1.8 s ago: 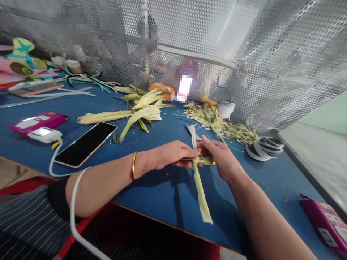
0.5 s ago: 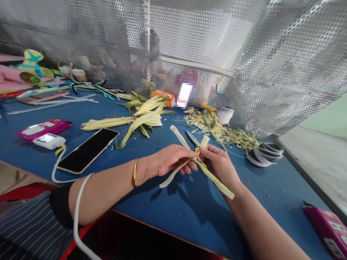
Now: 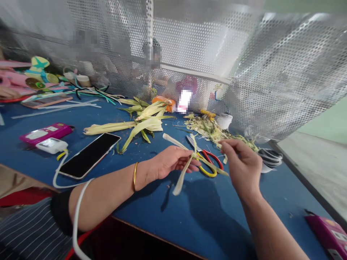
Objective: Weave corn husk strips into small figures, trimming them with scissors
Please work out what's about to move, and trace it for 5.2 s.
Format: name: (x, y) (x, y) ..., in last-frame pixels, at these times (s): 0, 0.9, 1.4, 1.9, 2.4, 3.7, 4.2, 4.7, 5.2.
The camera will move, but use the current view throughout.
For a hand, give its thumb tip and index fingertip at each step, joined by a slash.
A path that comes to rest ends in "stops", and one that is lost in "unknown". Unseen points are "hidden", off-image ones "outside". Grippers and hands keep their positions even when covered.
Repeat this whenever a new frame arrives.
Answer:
woven corn husk strips: (194, 155) (189, 151) (188, 151) (185, 148) (184, 151) (184, 152) (184, 151) (184, 153) (180, 147)
left hand: (195, 153)/(199, 162) (197, 155)/(195, 158) (195, 152)/(192, 154) (191, 141)/(188, 150) (189, 148)/(188, 152) (189, 150)/(184, 156) (185, 146)/(185, 153) (188, 152)/(186, 155) (185, 146)/(181, 151)
right hand: (220, 145)/(217, 147) (192, 169)/(185, 170) (197, 161)/(196, 168) (198, 159)/(200, 168) (198, 158)/(200, 168) (198, 157)/(200, 167) (198, 157)/(200, 166) (199, 157)/(199, 164) (197, 160)/(196, 163)

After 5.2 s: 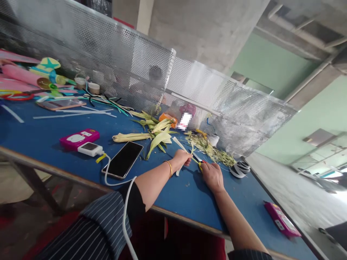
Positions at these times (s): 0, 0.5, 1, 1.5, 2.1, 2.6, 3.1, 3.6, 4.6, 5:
woven corn husk strips: (191, 156) (191, 156) (191, 149) (191, 157) (190, 149) (190, 149) (194, 151) (202, 150) (195, 161) (199, 172)
left hand: (194, 155)/(192, 159) (192, 155)/(191, 159) (193, 146)/(192, 153) (194, 158)/(192, 164) (192, 141)/(192, 150) (194, 147)/(192, 151) (199, 151)/(197, 151) (181, 149)/(179, 140) (202, 157)/(198, 164) (203, 172)/(199, 178)
right hand: (204, 166)/(202, 169) (204, 167)/(202, 171) (209, 161)/(206, 158) (189, 150)/(189, 155) (201, 150)/(197, 152) (202, 151)/(199, 151) (193, 154)/(192, 159) (206, 152)/(203, 153) (201, 153)/(196, 156) (199, 153)/(200, 160)

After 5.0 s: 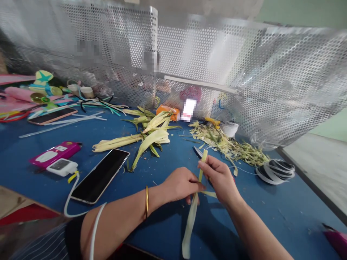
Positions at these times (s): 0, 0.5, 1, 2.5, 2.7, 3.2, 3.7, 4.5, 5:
woven corn husk strips: (197, 190) (193, 174) (190, 163) (183, 156) (184, 157) (195, 164) (192, 159) (192, 163) (193, 163)
left hand: (206, 188)/(199, 198) (198, 170)/(195, 182) (194, 165)/(195, 167) (188, 155)/(188, 157) (188, 157)/(187, 155) (198, 167)/(200, 169) (195, 162)/(196, 161) (190, 165)/(188, 161) (190, 165)/(187, 161)
right hand: (197, 161)/(200, 171) (203, 162)/(204, 166) (195, 170)/(194, 173) (193, 162)/(194, 166) (192, 167)/(188, 166) (202, 161)/(203, 171) (200, 160)/(202, 160) (195, 170)/(196, 180) (197, 169)/(199, 181)

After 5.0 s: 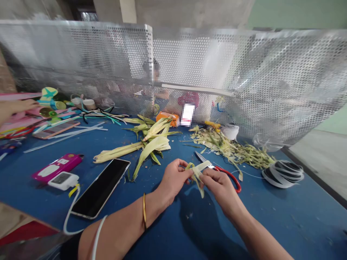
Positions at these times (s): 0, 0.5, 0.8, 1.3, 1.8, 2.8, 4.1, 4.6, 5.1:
woven corn husk strips: (195, 170) (196, 172) (196, 174) (197, 175) (206, 188) (201, 187) (196, 176) (192, 168) (192, 165)
left hand: (193, 172)/(189, 168) (194, 174)/(190, 170) (196, 175)/(192, 171) (198, 177)/(199, 180) (206, 195)/(205, 202) (207, 182)/(203, 193) (203, 176)/(204, 182) (202, 172)/(201, 172) (197, 169)/(198, 168)
right hand: (199, 176)/(203, 189) (201, 177)/(210, 189) (202, 177)/(212, 189) (197, 173)/(203, 180) (202, 167)/(207, 179) (203, 166)/(203, 166) (219, 163)/(216, 159) (198, 187)/(190, 188) (202, 177)/(200, 168)

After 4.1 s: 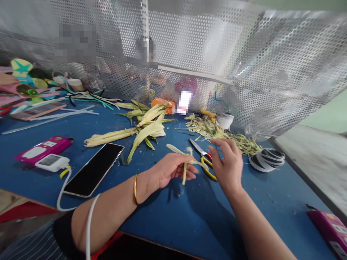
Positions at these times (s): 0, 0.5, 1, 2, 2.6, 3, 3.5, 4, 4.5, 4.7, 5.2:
woven corn husk strips: (188, 160) (185, 152) (185, 150) (188, 158) (194, 165) (195, 171) (197, 175) (199, 182) (198, 176) (190, 160) (188, 157)
left hand: (195, 160)/(195, 165) (194, 156)/(193, 156) (190, 153)/(191, 153) (194, 160)/(181, 164) (200, 160)/(193, 171) (202, 168)/(189, 175) (203, 169)/(197, 180) (205, 184)/(200, 194) (205, 172)/(203, 182) (194, 150)/(196, 165) (192, 154)/(192, 162)
right hand: (211, 148)/(209, 145) (189, 169)/(182, 170) (194, 161)/(193, 153) (202, 161)/(205, 172) (197, 157)/(197, 163) (198, 156)/(201, 162) (202, 155)/(202, 155) (194, 161)/(200, 168) (204, 154)/(202, 157) (205, 154)/(203, 164) (197, 161)/(196, 164)

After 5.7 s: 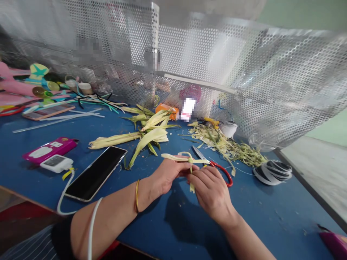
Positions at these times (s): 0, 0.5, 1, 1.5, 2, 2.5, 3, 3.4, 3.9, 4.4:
woven corn husk strips: (190, 160) (190, 159) (193, 167) (193, 165) (199, 178) (199, 177) (192, 167) (189, 165) (193, 164) (203, 165)
left hand: (200, 166)/(194, 166) (194, 163)/(195, 160) (197, 165)/(191, 173) (197, 162)/(197, 169) (204, 178)/(201, 185) (206, 174)/(202, 184) (198, 164)/(200, 169) (194, 165)/(194, 163) (198, 164)/(196, 161) (189, 157)/(192, 160)
right hand: (194, 179)/(186, 182) (198, 171)/(197, 160) (197, 174)/(198, 187) (205, 161)/(197, 177) (201, 166)/(201, 173) (209, 161)/(204, 166) (200, 165)/(197, 164) (190, 182)/(184, 186) (201, 163)/(198, 167) (209, 160)/(209, 166)

